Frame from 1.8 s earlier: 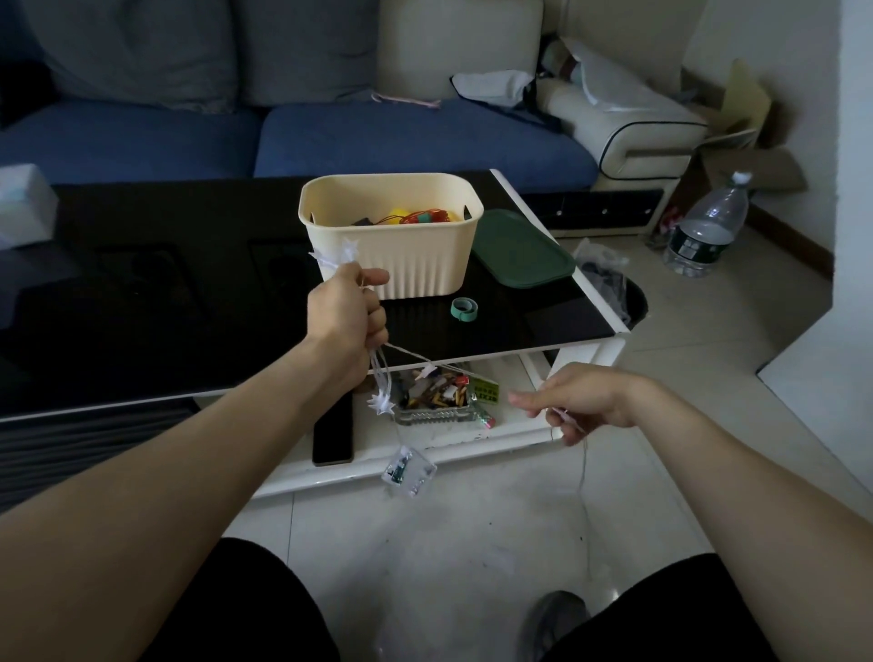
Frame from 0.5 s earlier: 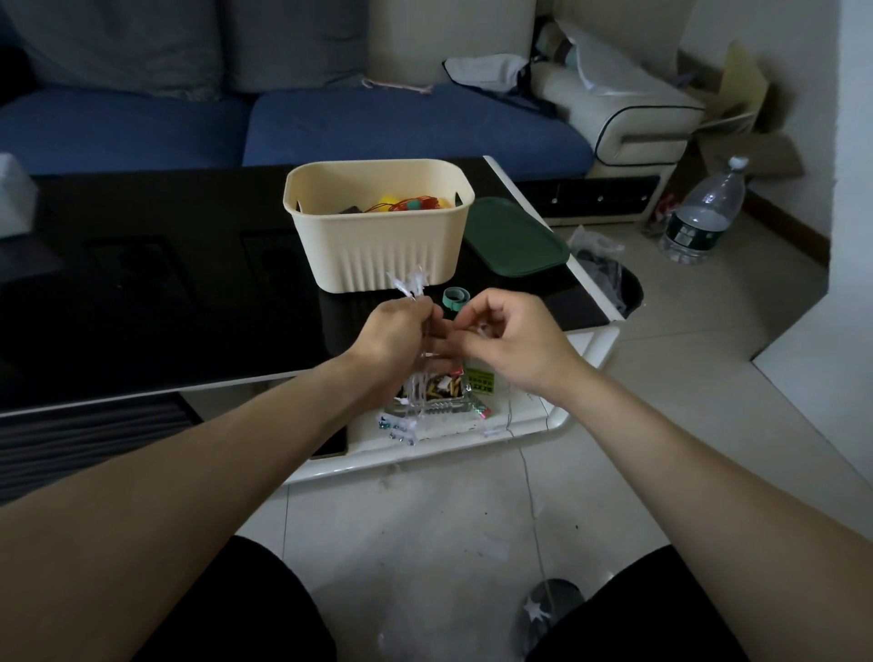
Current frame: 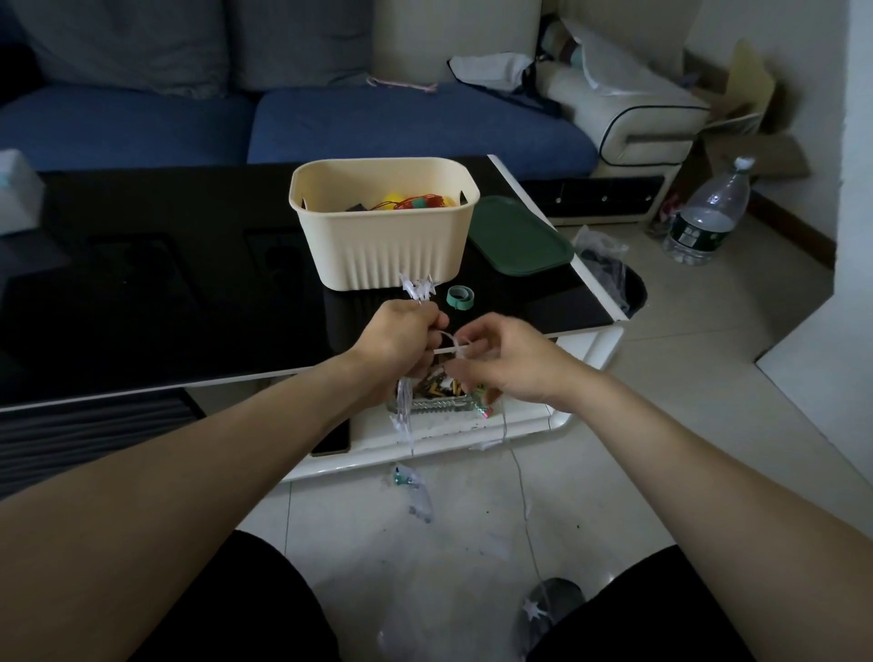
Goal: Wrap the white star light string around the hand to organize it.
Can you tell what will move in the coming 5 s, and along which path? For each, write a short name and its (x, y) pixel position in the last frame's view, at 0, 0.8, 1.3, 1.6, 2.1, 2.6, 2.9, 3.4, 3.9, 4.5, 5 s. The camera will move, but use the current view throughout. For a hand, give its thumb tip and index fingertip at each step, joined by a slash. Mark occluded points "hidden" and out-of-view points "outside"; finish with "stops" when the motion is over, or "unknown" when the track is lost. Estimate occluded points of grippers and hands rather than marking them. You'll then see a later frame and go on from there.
white star string lights: (411, 362) (413, 361) (420, 364) (405, 365) (397, 322) (377, 331) (368, 333) (365, 356) (399, 354) (409, 368) (418, 352)
left hand: (429, 314)/(441, 327) (434, 300)/(447, 327) (441, 314)/(452, 352) (425, 306)/(434, 339) (391, 267)/(404, 274) (356, 262)/(358, 265) (345, 265)/(348, 266) (374, 297)/(384, 298) (411, 302)/(425, 311) (425, 309)/(436, 329) (420, 296)/(430, 317)
right hand: (444, 374)/(455, 346) (458, 305)/(445, 308) (450, 307)/(441, 309) (424, 335)/(426, 289) (462, 334)/(461, 323) (454, 389)/(470, 390) (505, 379)/(520, 385) (516, 364)/(511, 349) (463, 343)/(459, 331) (449, 341)/(449, 323) (459, 345)/(453, 329)

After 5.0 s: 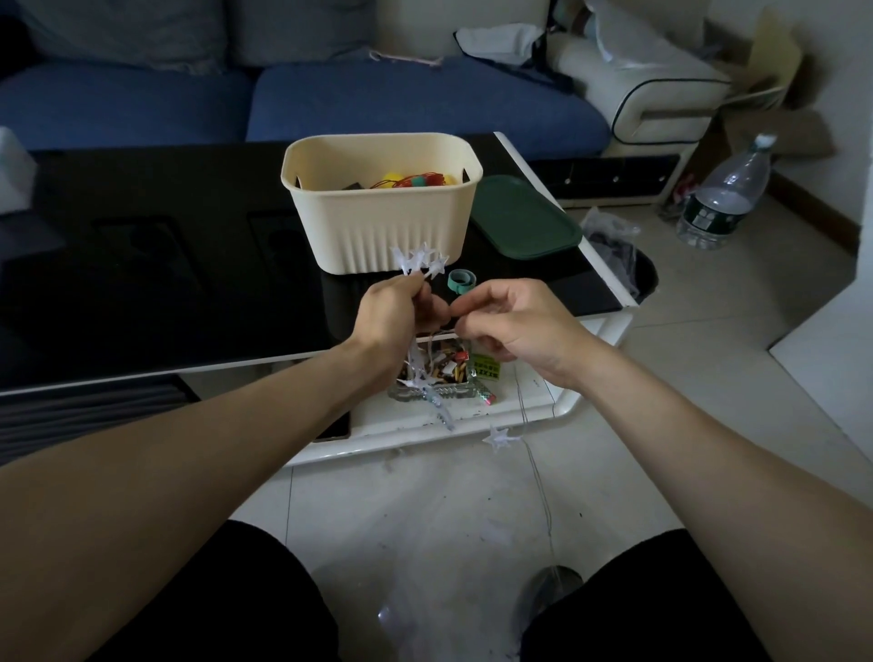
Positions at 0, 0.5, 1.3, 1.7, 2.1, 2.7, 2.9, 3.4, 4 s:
white star string lights: (415, 338) (419, 364) (423, 360) (416, 353) (417, 351) (411, 342) (404, 331) (383, 316) (374, 312)
left hand: (417, 280)/(427, 303) (448, 310)/(454, 335) (446, 307)/(451, 331) (443, 305)/(449, 331) (435, 292)/(441, 315) (417, 291)/(420, 306) (399, 275)/(415, 288) (367, 247)/(383, 256) (357, 257)/(356, 268)
right hand: (458, 332)/(451, 315) (449, 331)/(456, 290) (452, 312)/(455, 342) (451, 323)/(439, 307) (443, 315)/(444, 306) (425, 336)/(437, 323) (424, 365)/(440, 381) (476, 407)/(475, 406) (526, 329)/(539, 350)

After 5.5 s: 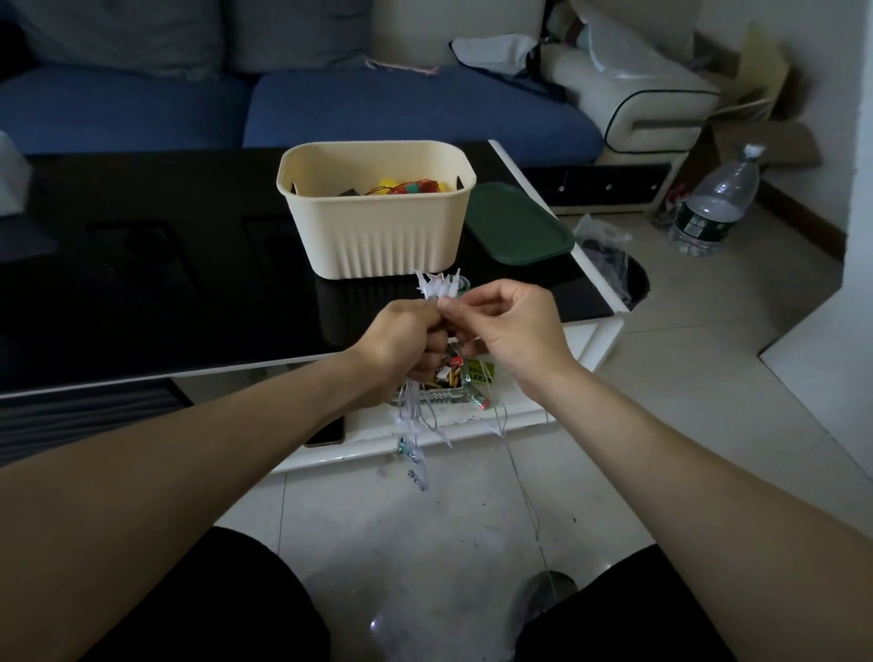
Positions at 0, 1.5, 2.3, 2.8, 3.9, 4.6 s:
white star string lights: (419, 366) (393, 313) (382, 331) (385, 330) (416, 349) (424, 373)
left hand: (440, 314)/(453, 329) (382, 248)/(399, 271) (374, 272)/(378, 281) (383, 271)/(388, 283) (429, 298)/(437, 313) (453, 303)/(451, 335)
right hand: (440, 303)/(455, 306) (440, 369)/(440, 352) (519, 347)/(526, 351) (541, 325)/(555, 333) (468, 302)/(464, 298) (460, 319)/(459, 315)

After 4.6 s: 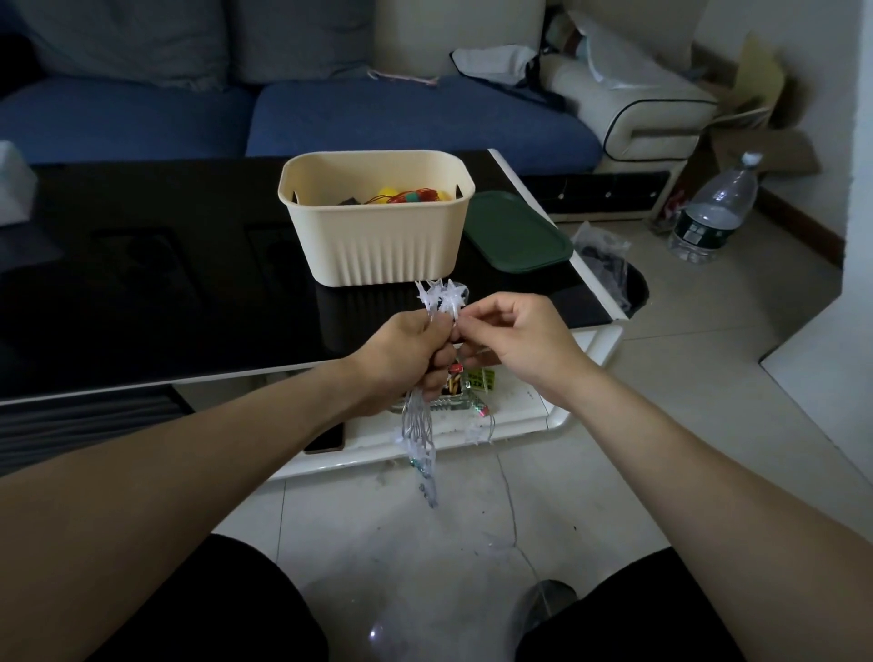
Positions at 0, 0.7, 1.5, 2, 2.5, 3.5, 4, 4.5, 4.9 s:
white star string lights: (423, 379) (388, 352) (393, 333) (375, 327) (377, 332) (386, 339) (423, 361) (432, 382) (418, 369)
left hand: (452, 310)/(449, 342) (410, 295)/(413, 325) (388, 267)/(395, 279) (360, 258)/(371, 275) (367, 260)/(380, 279) (390, 277)/(399, 284) (434, 315)/(460, 334) (459, 329)/(468, 343) (432, 308)/(443, 334)
right hand: (458, 326)/(457, 322) (428, 365)/(410, 293) (429, 394)/(436, 387) (500, 392)/(498, 392) (527, 316)/(531, 349) (478, 310)/(471, 297) (457, 334)/(453, 307) (451, 316)/(469, 308) (441, 313)/(433, 334)

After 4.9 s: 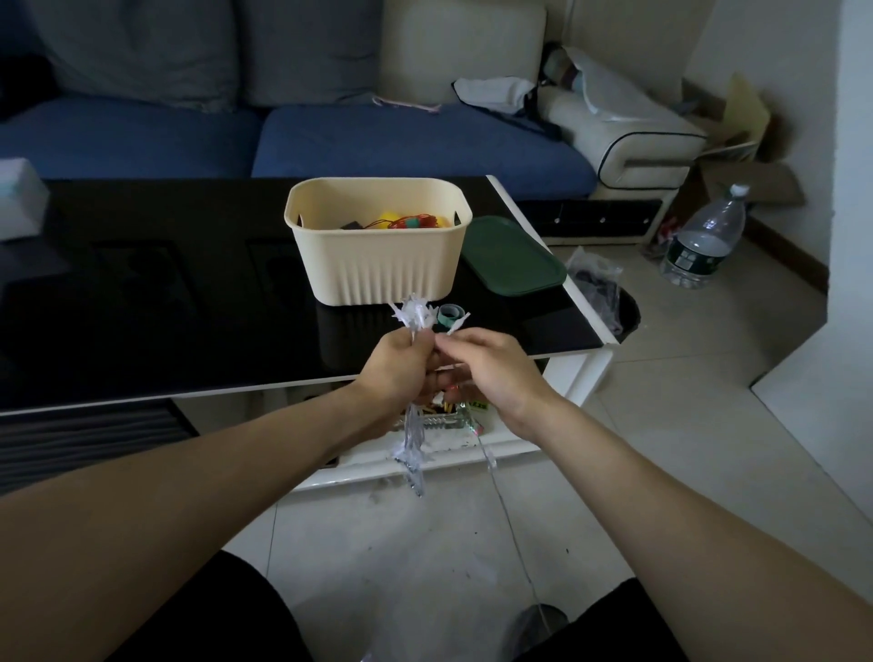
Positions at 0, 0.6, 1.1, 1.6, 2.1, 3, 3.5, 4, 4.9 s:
white star string lights: (413, 389) (406, 390) (401, 358) (356, 342) (350, 340) (367, 356) (406, 374) (427, 429) (515, 384)
left hand: (429, 330)/(439, 355) (433, 334)/(431, 359) (405, 302)/(414, 313) (340, 277)/(358, 286) (335, 279)/(353, 289) (368, 285)/(378, 295) (422, 329)/(424, 324) (454, 385)/(467, 404) (556, 340)/(555, 355)
right hand: (438, 336)/(429, 356) (443, 339)/(429, 330) (435, 412)/(438, 381) (450, 466)/(459, 470) (517, 336)/(521, 348) (452, 407)/(460, 422) (455, 397)/(463, 413) (449, 441)/(463, 402) (582, 392)/(582, 366)

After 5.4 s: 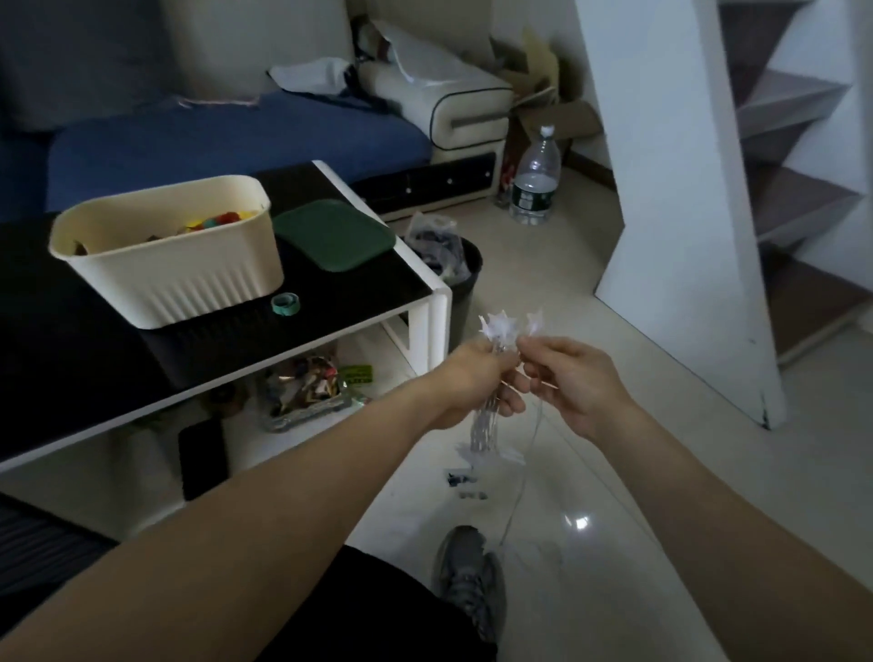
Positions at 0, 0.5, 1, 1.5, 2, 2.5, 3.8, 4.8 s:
white star string lights: (490, 396) (544, 446) (561, 448) (545, 443) (534, 423) (439, 338) (408, 372) (433, 399)
left hand: (515, 354)/(527, 369) (571, 407)/(579, 420) (583, 406)/(590, 415) (568, 403)/(576, 413) (547, 383)/(557, 387) (450, 291)/(456, 297) (413, 311)/(421, 327) (446, 356)/(447, 359)
right hand: (516, 343)/(519, 347) (582, 424)/(571, 399) (608, 512)/(605, 504) (649, 594)/(648, 631) (719, 431)/(700, 451) (629, 247)/(627, 264) (458, 377)/(464, 394) (470, 418)/(470, 384)

